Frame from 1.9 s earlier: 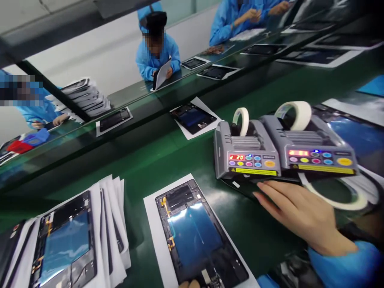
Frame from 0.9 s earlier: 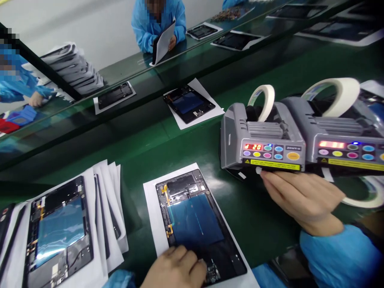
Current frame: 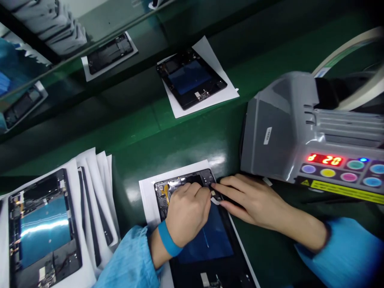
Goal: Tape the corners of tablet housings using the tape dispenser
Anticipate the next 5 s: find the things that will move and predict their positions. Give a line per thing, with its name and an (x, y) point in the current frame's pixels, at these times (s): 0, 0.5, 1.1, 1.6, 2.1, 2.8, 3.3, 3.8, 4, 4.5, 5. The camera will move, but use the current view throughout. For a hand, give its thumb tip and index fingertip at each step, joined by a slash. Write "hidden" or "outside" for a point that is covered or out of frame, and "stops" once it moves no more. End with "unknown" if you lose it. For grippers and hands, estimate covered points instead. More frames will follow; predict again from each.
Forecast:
small white tape piece: (215, 201) (214, 204) (213, 210) (211, 186) (209, 187) (210, 188) (212, 185) stops
white tape strip: hidden hidden hidden hidden hidden hidden hidden hidden (365, 231) (161, 208) (138, 199)
left hand: (209, 194)/(209, 199) (206, 192)/(206, 200) (206, 194)/(206, 201) (206, 194)/(205, 201) (206, 194)/(206, 201) (205, 194)/(205, 202) (208, 190)/(208, 188) (205, 199)/(202, 192) (173, 225)/(174, 213) (175, 221)/(167, 197) (177, 223)/(167, 198)
right hand: (222, 199)/(212, 187) (220, 203)/(211, 188) (219, 208)/(212, 191) (218, 187)/(213, 180) (217, 189)/(213, 184) (219, 195)/(212, 189) (244, 226)/(228, 208) outside unknown

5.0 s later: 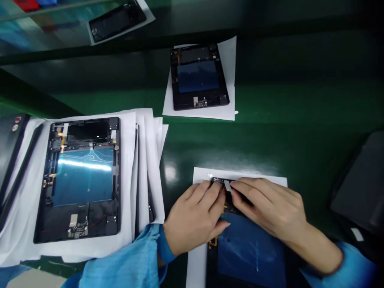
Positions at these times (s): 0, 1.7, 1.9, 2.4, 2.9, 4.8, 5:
black tablet housing on white sheet: (249, 244) (84, 199) (114, 193) (116, 202) (113, 177) stops
black tablet housing on white sheet: (199, 77) (199, 77) (168, 92) (175, 91) (255, 223) (257, 242) (257, 242)
white tape strip: (227, 186) (91, 126) stops
small white tape piece: hidden hidden hidden hidden hidden outside (377, 260)
left hand: (232, 225)/(225, 193) (17, 186)/(27, 193) (71, 190)/(61, 178) (68, 215)/(51, 190) outside outside (307, 256)/(289, 244)
right hand: (234, 188)/(234, 187) (185, 130)/(181, 122) (168, 124)/(163, 117) (174, 114)/(175, 116) outside outside outside

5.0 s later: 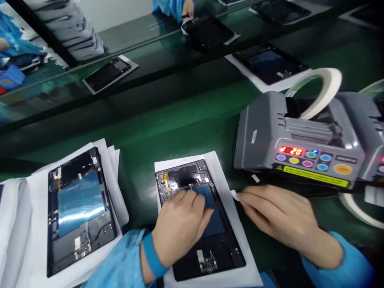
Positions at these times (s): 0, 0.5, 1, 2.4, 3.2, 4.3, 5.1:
small white tape piece: (235, 194) (215, 183) (214, 183) (210, 189) (207, 177) stops
left hand: (209, 209)/(201, 207) (205, 177)/(205, 184) (210, 180)/(209, 185) (201, 181)/(201, 183) (201, 196)/(204, 182) (200, 194)/(204, 181) (203, 192)/(202, 181)
right hand: (243, 198)/(239, 198) (223, 185)/(213, 177) (219, 182)/(207, 171) (215, 189)/(208, 179) (212, 178)/(209, 173) (209, 177)/(205, 174) (226, 202)/(216, 183)

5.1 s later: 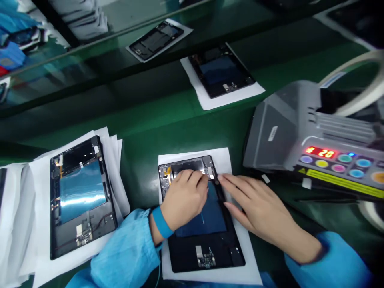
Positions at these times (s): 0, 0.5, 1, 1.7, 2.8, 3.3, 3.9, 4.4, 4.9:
black tablet housing on white sheet: (199, 212) (199, 212) (199, 212) (199, 212) (202, 216) (181, 214) (61, 201) stops
white protective sheet: (219, 78) (219, 78) (219, 78) (219, 78) (219, 78) (219, 78) (219, 78) (153, 104) (185, 179)
small white tape piece: (210, 171) (210, 171) (210, 171) (210, 171) (210, 171) (203, 172) (81, 154) stops
white tape strip: hidden outside (273, 184) (168, 170) (170, 172) (162, 153) (44, 165) stops
left hand: (209, 188)/(209, 176) (212, 183)/(209, 176) (171, 196)/(169, 183) (174, 194)/(172, 176) (154, 238)/(149, 201) (136, 236)/(137, 212) outside/(122, 275) (170, 245)/(168, 244) (168, 273)/(169, 255)
right hand: (233, 200)/(224, 180) outside unknown

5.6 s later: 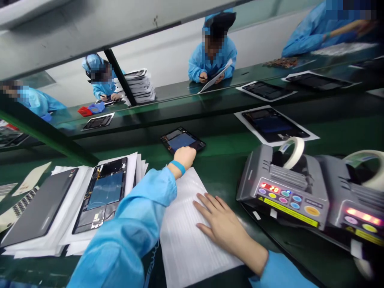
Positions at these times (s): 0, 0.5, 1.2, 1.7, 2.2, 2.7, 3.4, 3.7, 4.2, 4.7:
black tablet housing with blue film: (182, 142) (201, 225) (194, 209) (201, 233) stops
white protective sheet: (195, 228) (195, 228) (192, 210) (201, 234) stops
small white tape piece: (274, 213) (274, 213) (274, 213) (274, 213) (247, 224) (213, 196) stops
left hand: (194, 158)/(192, 155) (203, 285)/(206, 285) (199, 262)/(202, 255) (193, 284)/(200, 283) unknown
right hand: (199, 222)/(193, 203) (232, 224)/(221, 209) (237, 246)/(241, 259) (275, 238)/(277, 230) (254, 226)/(248, 224) (219, 200)/(215, 197) (218, 202)/(215, 198) (218, 201)/(214, 198) (217, 200)/(215, 201) (219, 203)/(214, 198)

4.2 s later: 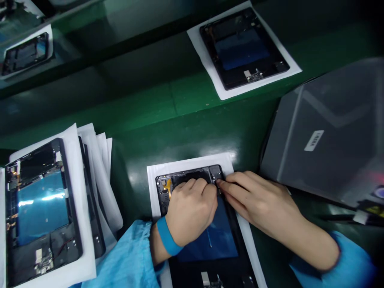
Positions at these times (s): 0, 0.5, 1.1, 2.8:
small white tape piece: (218, 183) (220, 182) (220, 181) (219, 197)
left hand: (213, 191)/(213, 195) (217, 192)/(213, 197) (216, 191)/(215, 194) (174, 228)/(169, 213)
right hand: (227, 188)/(221, 185) (230, 192)/(219, 182) (231, 198)/(219, 188) (263, 259)/(253, 249)

